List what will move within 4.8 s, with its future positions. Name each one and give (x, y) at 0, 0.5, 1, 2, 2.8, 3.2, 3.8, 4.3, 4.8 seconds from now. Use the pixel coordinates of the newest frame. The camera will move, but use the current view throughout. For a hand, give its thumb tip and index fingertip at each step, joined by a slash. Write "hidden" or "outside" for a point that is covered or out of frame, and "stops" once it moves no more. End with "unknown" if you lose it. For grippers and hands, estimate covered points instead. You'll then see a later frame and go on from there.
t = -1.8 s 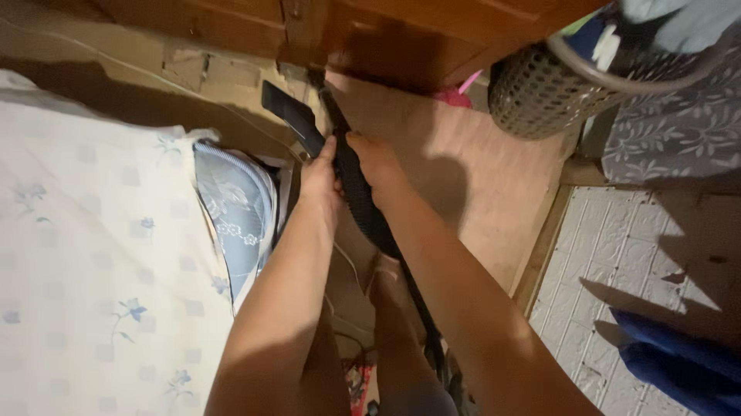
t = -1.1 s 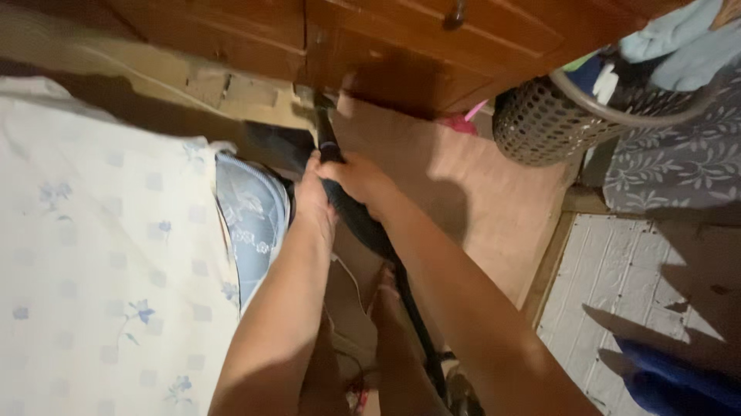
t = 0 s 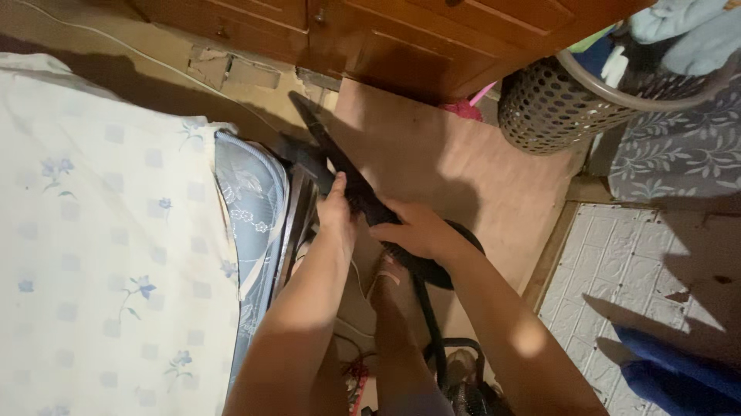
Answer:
black vacuum hose with crevice nozzle: (360, 194) (334, 182) (340, 183) (376, 187) (360, 139) (336, 101) (293, 65) (357, 64) (411, 107)
black wide vacuum attachment: (310, 162) (291, 160) (295, 162) (334, 157) (321, 129) (283, 99) (252, 65) (324, 34) (428, 65)
left hand: (340, 173)/(345, 181) (323, 170)/(314, 167) (327, 171)/(317, 169) (367, 174)/(355, 173) (359, 141)/(346, 144) (324, 102)/(319, 112) (283, 70)/(280, 81) (351, 63)/(338, 61) (456, 102)/(441, 98)
right hand: (376, 232)/(373, 208) (333, 205)/(339, 185) (343, 208)/(344, 194) (384, 212)/(381, 190) (371, 161)/(364, 136) (342, 112)/(336, 103) (300, 78)/(303, 80) (363, 77)/(370, 74) (462, 115)/(464, 109)

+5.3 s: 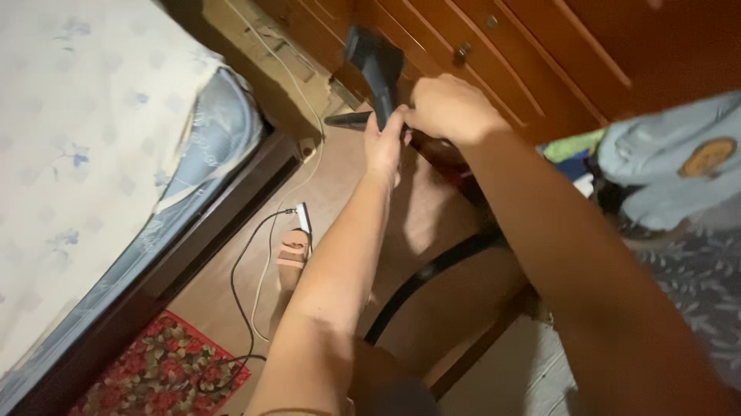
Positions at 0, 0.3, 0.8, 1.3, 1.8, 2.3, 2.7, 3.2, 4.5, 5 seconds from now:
black vacuum hose with crevice nozzle: (364, 119) (393, 245) (437, 189) (450, 98) (474, 35) (460, 47) (451, 72) (445, 92) (467, 83) (483, 84)
black wide vacuum attachment: (379, 72) (308, 41) (251, 33) (277, 54) (364, 18) (344, 45) (342, 52) (334, 70) (355, 62) (366, 62)
left hand: (402, 107)/(400, 107) (331, 77)/(341, 86) (280, 45)/(289, 53) (318, 49)/(320, 46) (400, 27)/(388, 36) (381, 48)/(367, 63) (379, 57)/(366, 67) (372, 78)/(358, 86) (393, 69)/(379, 75) (400, 67)/(386, 74)
right hand: (405, 116)/(420, 115) (320, 76)/(342, 68) (272, 26)/(281, 22) (317, 28)/(319, 21) (412, 14)/(407, 14) (396, 39)/(393, 42) (388, 61)/(386, 55) (377, 79)/(378, 74) (403, 71)/(396, 69) (414, 68)/(412, 69)

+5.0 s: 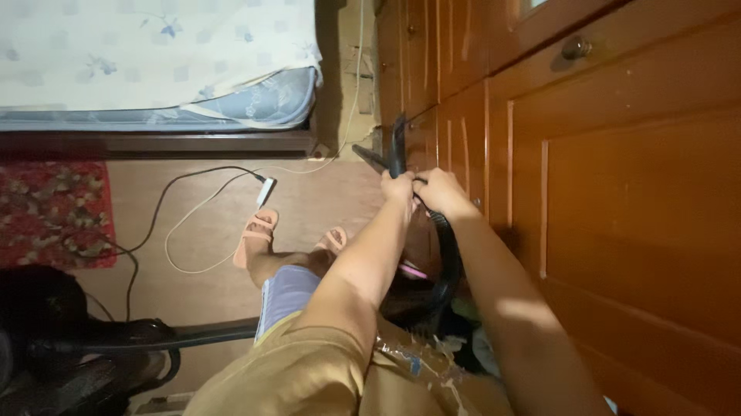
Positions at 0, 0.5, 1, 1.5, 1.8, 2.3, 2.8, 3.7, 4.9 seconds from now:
black vacuum hose with crevice nozzle: (441, 226) (427, 257) (337, 302) (327, 311) (344, 334) outside (336, 412) outside outside
black wide vacuum attachment: (397, 148) (396, 171) (330, 196) (322, 205) (359, 240) (396, 317) (366, 355) (338, 330) outside
left hand: (412, 170)/(402, 165) (404, 199)/(395, 191) (338, 226)/(330, 215) (331, 235)/(324, 223) (362, 266)/(356, 257) (388, 346)/(383, 332) (354, 384)/(350, 363) (318, 350)/(312, 338) outside
right hand: (413, 182)/(413, 180) (399, 215)/(402, 210) (316, 250)/(323, 238) (314, 258)/(322, 240) (343, 283)/(355, 274) (374, 364)/(377, 360) (328, 415)/(335, 405) outside outside

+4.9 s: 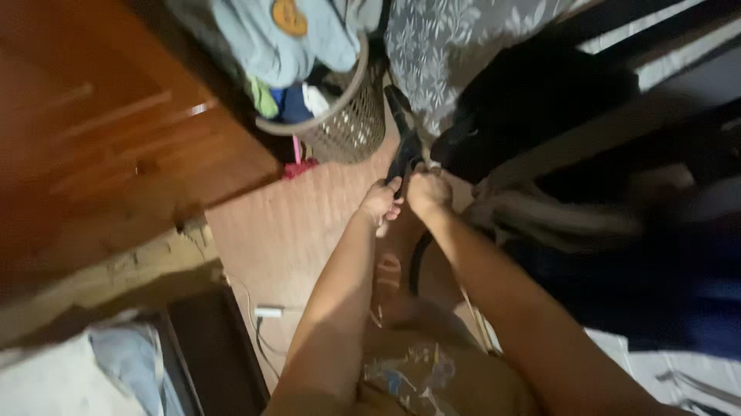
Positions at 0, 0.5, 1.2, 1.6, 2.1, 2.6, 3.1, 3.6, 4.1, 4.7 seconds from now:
black vacuum hose with crevice nozzle: (415, 148) (382, 129) (402, 124) (406, 137) (405, 124) (403, 126) (405, 129) (406, 126) (400, 115) (411, 193)
black wide vacuum attachment: (402, 161) (368, 139) (381, 130) (382, 142) (391, 128) (386, 123) (390, 136) (386, 133) (377, 119) (410, 182)
left hand: (399, 178)/(400, 189) (373, 145)/(371, 143) (377, 145)/(379, 151) (384, 156)/(385, 160) (392, 142)/(387, 138) (388, 140)/(381, 136) (393, 147)/(383, 143) (389, 147)/(382, 144) (377, 132)/(368, 129) (409, 198)/(402, 189)
right hand: (416, 181)/(423, 177) (380, 142)/(389, 131) (401, 142)/(407, 141) (403, 149)/(407, 145) (398, 138)/(406, 142) (395, 143)/(404, 144) (403, 140)/(412, 147) (397, 144)/(405, 145) (401, 133)/(404, 127) (412, 213)/(417, 209)

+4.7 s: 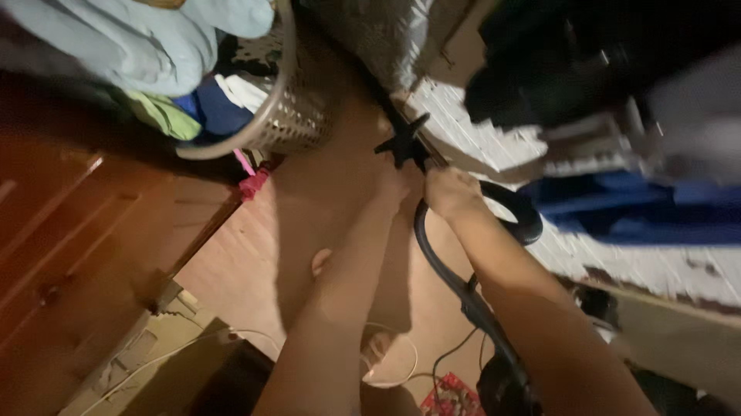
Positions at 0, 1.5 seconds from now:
black vacuum hose with crevice nozzle: (419, 156) (313, 139)
black wide vacuum attachment: (402, 141) (329, 113)
left hand: (410, 161)/(394, 153) (324, 133)/(314, 121)
right hand: (434, 181)/(433, 173) (299, 153)/(318, 148)

